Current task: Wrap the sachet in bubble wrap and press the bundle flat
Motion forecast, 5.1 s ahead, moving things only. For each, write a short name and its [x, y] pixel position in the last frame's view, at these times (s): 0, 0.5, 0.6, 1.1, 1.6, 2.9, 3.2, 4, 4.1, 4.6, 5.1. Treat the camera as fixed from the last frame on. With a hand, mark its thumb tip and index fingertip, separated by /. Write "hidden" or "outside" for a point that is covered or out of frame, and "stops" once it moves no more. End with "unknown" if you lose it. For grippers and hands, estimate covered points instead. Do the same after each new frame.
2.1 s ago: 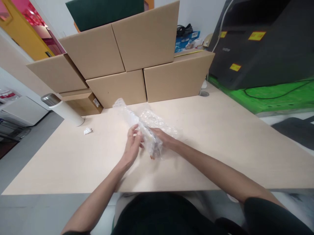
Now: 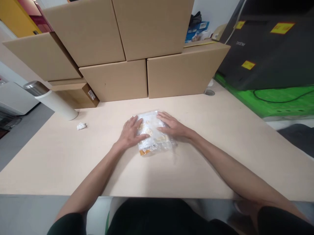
white sachet with yellow circles: [152, 131] [151, 131] [151, 130] [150, 132] [151, 131] [149, 130] [149, 129] [120, 132] [122, 132] [123, 145] [121, 147]
clear bubble wrap sheet: [154, 133] [153, 133] [154, 133] [152, 134] [152, 134] [152, 133] [152, 132] [138, 126] [139, 128] [140, 143] [139, 141]
left hand: [148, 136]/[143, 120] [149, 141]/[143, 120] [148, 141]/[143, 120] [147, 146]/[141, 118] [145, 147]/[141, 120] [153, 148]/[150, 125] [152, 144]/[156, 130] [106, 140]/[88, 133] [106, 146]/[88, 136] [97, 167]/[75, 155] [83, 160]/[67, 156]
right hand: [157, 129]/[154, 116] [158, 137]/[155, 116] [158, 138]/[155, 116] [156, 147]/[151, 120] unknown

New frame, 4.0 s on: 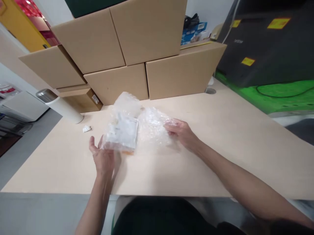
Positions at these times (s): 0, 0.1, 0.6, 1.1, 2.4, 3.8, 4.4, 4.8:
white sachet with yellow circles: [123, 133] [125, 133] [126, 145] [124, 147] [108, 151] [128, 141] [125, 142] [156, 128]
clear bubble wrap sheet: [140, 126] [141, 128] [142, 143] [141, 141] [146, 139] [142, 133] [144, 132] [154, 124]
left hand: [110, 140]/[93, 134] [110, 146]/[93, 137] [102, 167]/[82, 155] [89, 159]/[75, 156] [93, 157]/[94, 162] [133, 143]/[137, 143] [112, 140]/[113, 136] [157, 136]/[158, 126]
right hand: [165, 125]/[168, 127] [166, 125]/[168, 125] [174, 118]/[178, 118] [166, 127]/[166, 116] [172, 128]/[173, 121] [141, 146]/[138, 145] [130, 141]/[135, 147] [159, 131]/[155, 135]

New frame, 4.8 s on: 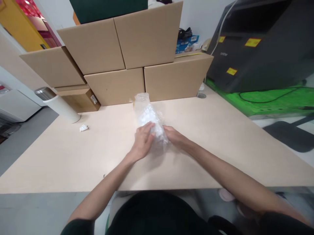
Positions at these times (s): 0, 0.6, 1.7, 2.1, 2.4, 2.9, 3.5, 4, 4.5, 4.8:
white sachet with yellow circles: [153, 127] [152, 125] [152, 131] [150, 132] [150, 133] [150, 132] [149, 134] [146, 136] [148, 140] [148, 133]
clear bubble wrap sheet: [151, 123] [154, 123] [153, 133] [152, 134] [152, 134] [152, 134] [151, 136] [145, 133] [148, 134] [151, 132]
left hand: [154, 134]/[154, 125] [162, 134]/[161, 126] [142, 126]/[136, 120] [147, 145]/[138, 120] [145, 147]/[139, 121] [146, 145]/[139, 121] [137, 126]/[134, 127] [133, 123]/[131, 114] [135, 125]/[126, 115] [167, 167]/[161, 131]
right hand: [155, 130]/[152, 134] [153, 121]/[157, 121] [156, 124]/[154, 117] [160, 144]/[157, 120] unknown

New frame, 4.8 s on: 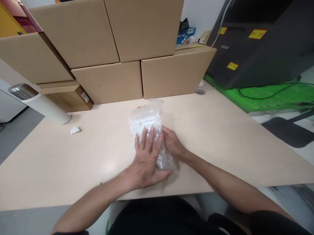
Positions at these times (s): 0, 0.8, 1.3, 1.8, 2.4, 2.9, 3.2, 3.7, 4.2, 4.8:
white sachet with yellow circles: [148, 136] [134, 138] [136, 140] [135, 142] [109, 147] [104, 148] [111, 146] [133, 138] [132, 139] [157, 121]
clear bubble wrap sheet: [151, 135] [154, 130] [145, 134] [147, 136] [146, 137] [143, 136] [141, 134] [147, 128] [146, 128] [157, 118]
left hand: [170, 173]/[164, 134] [133, 160]/[135, 146] [91, 166]/[72, 158] [120, 149]/[120, 157] [93, 158]/[95, 163] [90, 157]/[82, 154] [99, 149]/[105, 139] [146, 148]/[146, 141] [117, 137]/[112, 131] [168, 134]/[168, 121]
right hand: [155, 130]/[151, 132] [169, 119]/[171, 116] [173, 120]/[174, 118] [171, 122]/[173, 121] [170, 120]/[168, 112] [104, 161]/[107, 156] [116, 140]/[112, 147] [143, 134]/[141, 134] [136, 130]/[138, 139] [170, 118]/[169, 116]

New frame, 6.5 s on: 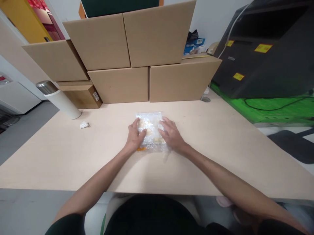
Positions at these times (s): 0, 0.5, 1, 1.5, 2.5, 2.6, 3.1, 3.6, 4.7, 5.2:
white sachet with yellow circles: [151, 131] [151, 132] [151, 130] [151, 131] [152, 130] [152, 130] [150, 128] [134, 123] [142, 124] [143, 128]
clear bubble wrap sheet: [153, 133] [153, 134] [153, 133] [153, 133] [154, 132] [154, 133] [154, 130] [149, 118] [153, 120] [151, 124]
left hand: [146, 129]/[138, 119] [144, 145]/[142, 122] [143, 145]/[142, 121] [141, 145]/[142, 122] [148, 147]/[145, 122] [152, 152]/[150, 127] [147, 137]/[151, 126] [126, 124]/[124, 117] [104, 133]/[88, 125] [134, 132]/[130, 137]
right hand: [158, 130]/[158, 121] [161, 147]/[159, 123] [164, 143]/[160, 124] [162, 143]/[159, 126] [170, 128]/[167, 124] [169, 128]/[167, 126] [164, 130]/[162, 126] [165, 125]/[166, 118] [185, 120]/[184, 115] [184, 123]/[183, 118]

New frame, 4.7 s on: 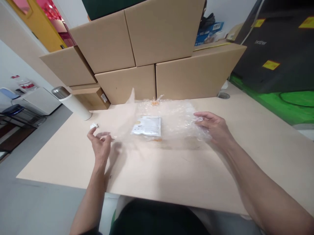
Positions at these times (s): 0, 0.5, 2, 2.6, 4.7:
white sachet with yellow circles: [148, 126] [150, 130] [122, 134] [146, 135] [158, 175]
clear bubble wrap sheet: [159, 122] [158, 126] [156, 130] [163, 126] [157, 171]
left hand: [110, 135]/[95, 127] [140, 133]/[136, 138] [113, 133]/[114, 136] [154, 141]/[155, 138] unknown

